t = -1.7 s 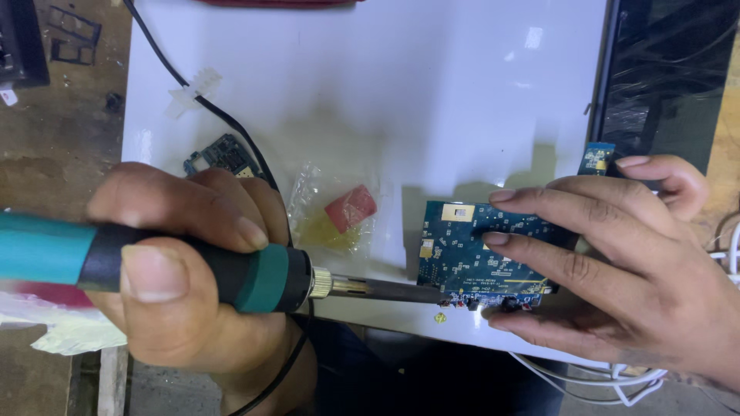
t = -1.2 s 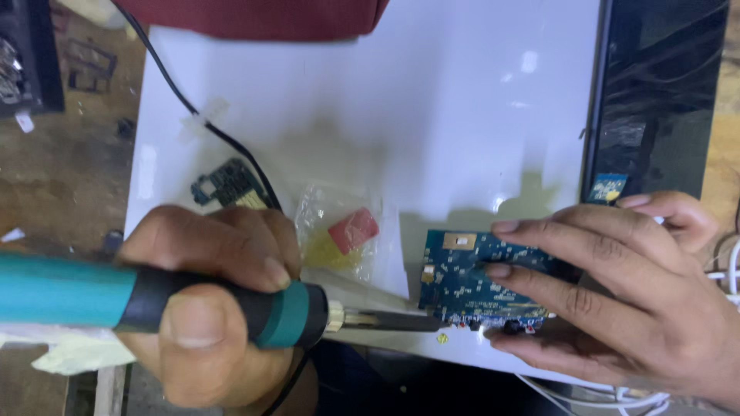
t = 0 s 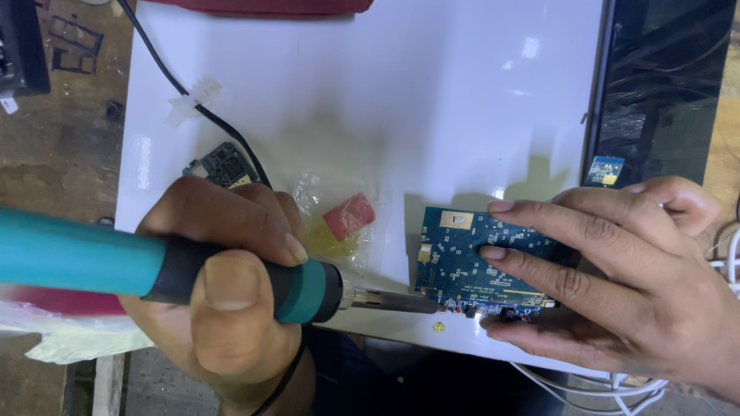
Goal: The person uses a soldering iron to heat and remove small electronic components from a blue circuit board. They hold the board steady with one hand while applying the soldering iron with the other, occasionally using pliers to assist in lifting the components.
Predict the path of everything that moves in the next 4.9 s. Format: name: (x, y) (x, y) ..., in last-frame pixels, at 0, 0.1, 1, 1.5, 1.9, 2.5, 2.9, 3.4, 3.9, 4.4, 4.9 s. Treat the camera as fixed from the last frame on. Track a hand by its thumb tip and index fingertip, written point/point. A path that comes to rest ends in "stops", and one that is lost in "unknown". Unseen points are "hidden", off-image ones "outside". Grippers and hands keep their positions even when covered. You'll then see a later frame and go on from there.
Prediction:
left hand: (231, 269)/(264, 253) (217, 263)/(256, 251) (224, 273)/(257, 253) (220, 269)/(254, 250) (227, 264)/(259, 251) (223, 264)/(259, 250) (229, 257)/(260, 252) (246, 256)/(271, 247) (224, 239)/(255, 252) (235, 244)/(264, 251) (246, 247)/(264, 244)

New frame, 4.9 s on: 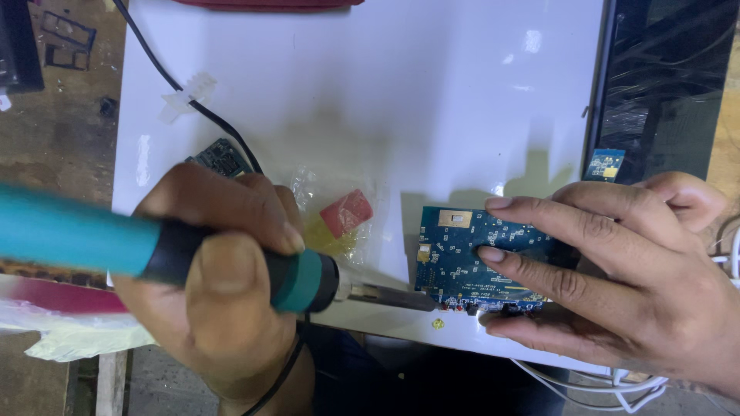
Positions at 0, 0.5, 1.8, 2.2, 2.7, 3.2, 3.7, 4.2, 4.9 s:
teal and black soldering iron: (275, 278) (266, 277) (272, 277) (244, 284) (211, 296) (153, 277) (160, 288) (230, 271) (246, 286)
large blue circuit board: (484, 260) (485, 255) (484, 256) (481, 254) (493, 256) (506, 259) (503, 261) (474, 260) (476, 262)
left hand: (237, 245)/(258, 242) (215, 243)/(252, 241) (222, 247)/(258, 244) (187, 259)/(231, 251) (108, 295)/(205, 250) (23, 279)/(149, 226) (22, 286)/(154, 233) (172, 232)/(228, 238) (199, 247)/(231, 259)
right hand: (498, 336)/(500, 257) (497, 331)/(494, 249) (496, 314)/(498, 249) (495, 316)/(493, 246) (500, 331)/(508, 240) (537, 347)/(517, 240) (522, 357)/(511, 243) (496, 349)/(491, 260) (496, 325)/(486, 243)

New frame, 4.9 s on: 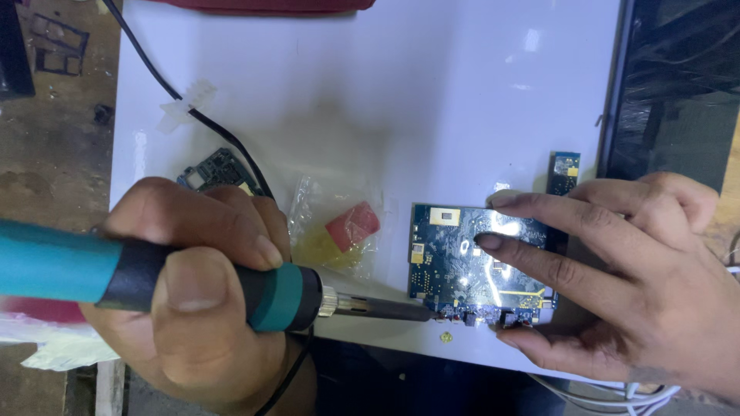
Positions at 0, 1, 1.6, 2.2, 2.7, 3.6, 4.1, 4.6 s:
teal and black soldering iron: (251, 295) (254, 300) (258, 303) (255, 270) (253, 359) (254, 251) (241, 320) (182, 303)
left hand: (203, 256)/(234, 265) (212, 277)/(244, 277) (208, 282)/(248, 273) (203, 240)/(251, 244) (211, 401)/(254, 308) (197, 200)/(250, 232) (171, 324)/(223, 290) (65, 297)/(177, 237)
right hand: (504, 328)/(494, 244) (503, 332)/(496, 248) (502, 328)/(496, 243) (502, 328)/(493, 241) (505, 327)/(496, 237) (507, 330)/(492, 238) (509, 326)/(494, 238) (514, 318)/(506, 227)

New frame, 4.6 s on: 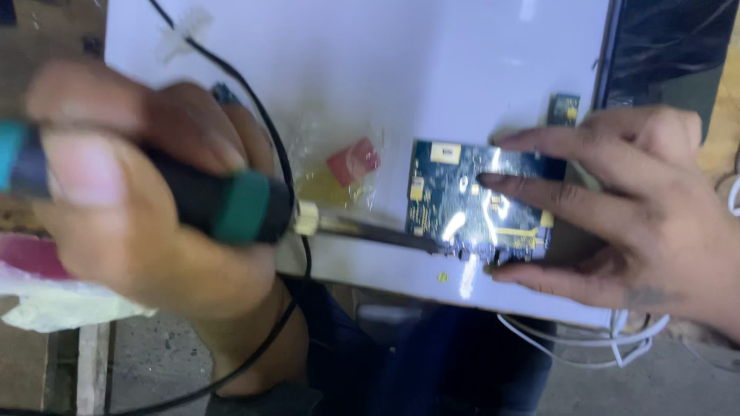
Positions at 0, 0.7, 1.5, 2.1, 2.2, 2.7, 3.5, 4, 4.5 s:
teal and black soldering iron: (206, 200) (130, 156) (142, 127) (133, 156) (135, 155) (146, 143) (175, 154) (196, 149) (195, 136)
wooden tool drawer: hidden (455, 284) (499, 300) stops
left hand: (108, 152)/(200, 147) (7, 189)/(166, 143) (19, 157)/(145, 118) (48, 195)/(162, 152) (54, 194)/(167, 152) (77, 174)/(172, 144) (110, 157)/(189, 140) (117, 137)/(192, 125) (119, 131)/(184, 125)
right hand: (509, 272)/(504, 180) (412, 332)/(432, 277) (439, 320)/(451, 286) (421, 384)/(426, 347) (436, 365)/(438, 330) (454, 344)/(453, 324) (427, 265)/(443, 266) (426, 266)/(435, 259) (453, 287)/(473, 272)

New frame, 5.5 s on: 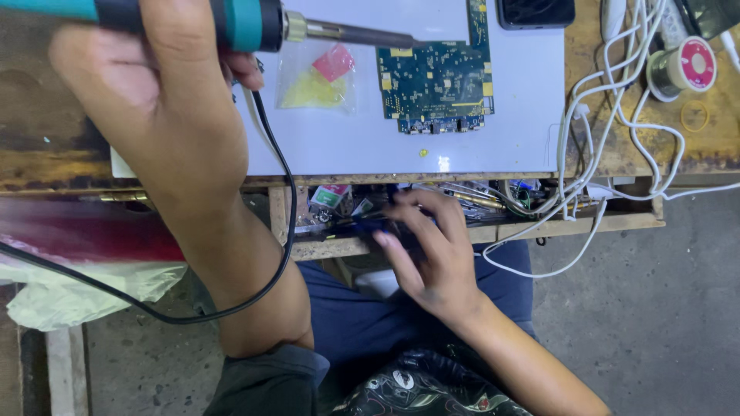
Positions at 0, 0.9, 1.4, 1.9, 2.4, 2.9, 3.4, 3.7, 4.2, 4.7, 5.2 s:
teal and black soldering iron: (220, 22) (312, 43) (275, 120) (282, 157) (274, 167) (258, 142) (256, 98) (263, 88) (270, 71) (257, 83) (266, 64)
large blue circuit board: (436, 86) (463, 56) (438, 63) (433, 63) (432, 62) (432, 63) (435, 65) stops
blue-handled cutting pliers: hidden (524, 134) (513, 140) (507, 141) (506, 141) (506, 142) (506, 145) (505, 140) stops
left hand: outside/(188, 27) outside/(280, 58) (237, 118)/(275, 92) (223, 155)/(260, 125) (223, 169)/(259, 136) (223, 122)/(243, 117) (230, 22)/(232, 89) (251, 12)/(238, 99) outside/(240, 82) outside/(235, 106) outside/(228, 91)
right hand: (380, 235)/(394, 210) (533, 141)/(502, 88) (486, 153)/(471, 107) (486, 154)/(468, 115) (481, 151)/(466, 111) (480, 154)/(464, 104) stops

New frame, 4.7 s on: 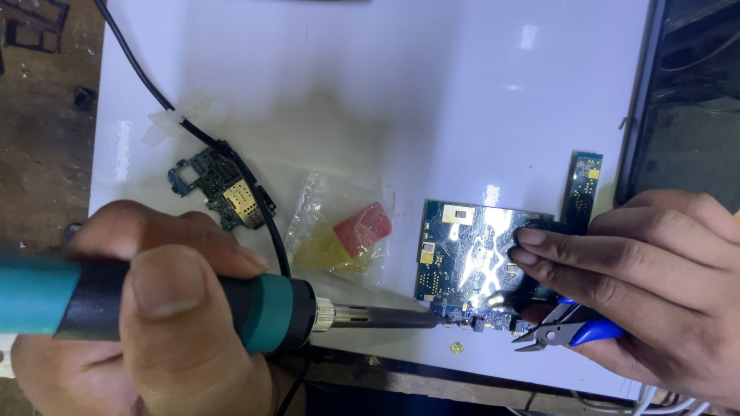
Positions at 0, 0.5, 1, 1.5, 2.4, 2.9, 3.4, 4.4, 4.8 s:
teal and black soldering iron: (234, 311) (237, 314) (224, 343) (239, 324) (239, 308) (200, 330) (235, 342) (226, 336) (224, 335)
left hand: (184, 242)/(219, 294) (170, 251)/(208, 287) (144, 313)/(196, 295) (174, 254)/(217, 306) (168, 246)/(231, 287) (96, 308)/(172, 285) (182, 293)/(218, 284) (135, 317)/(191, 286) (130, 316)/(190, 290)

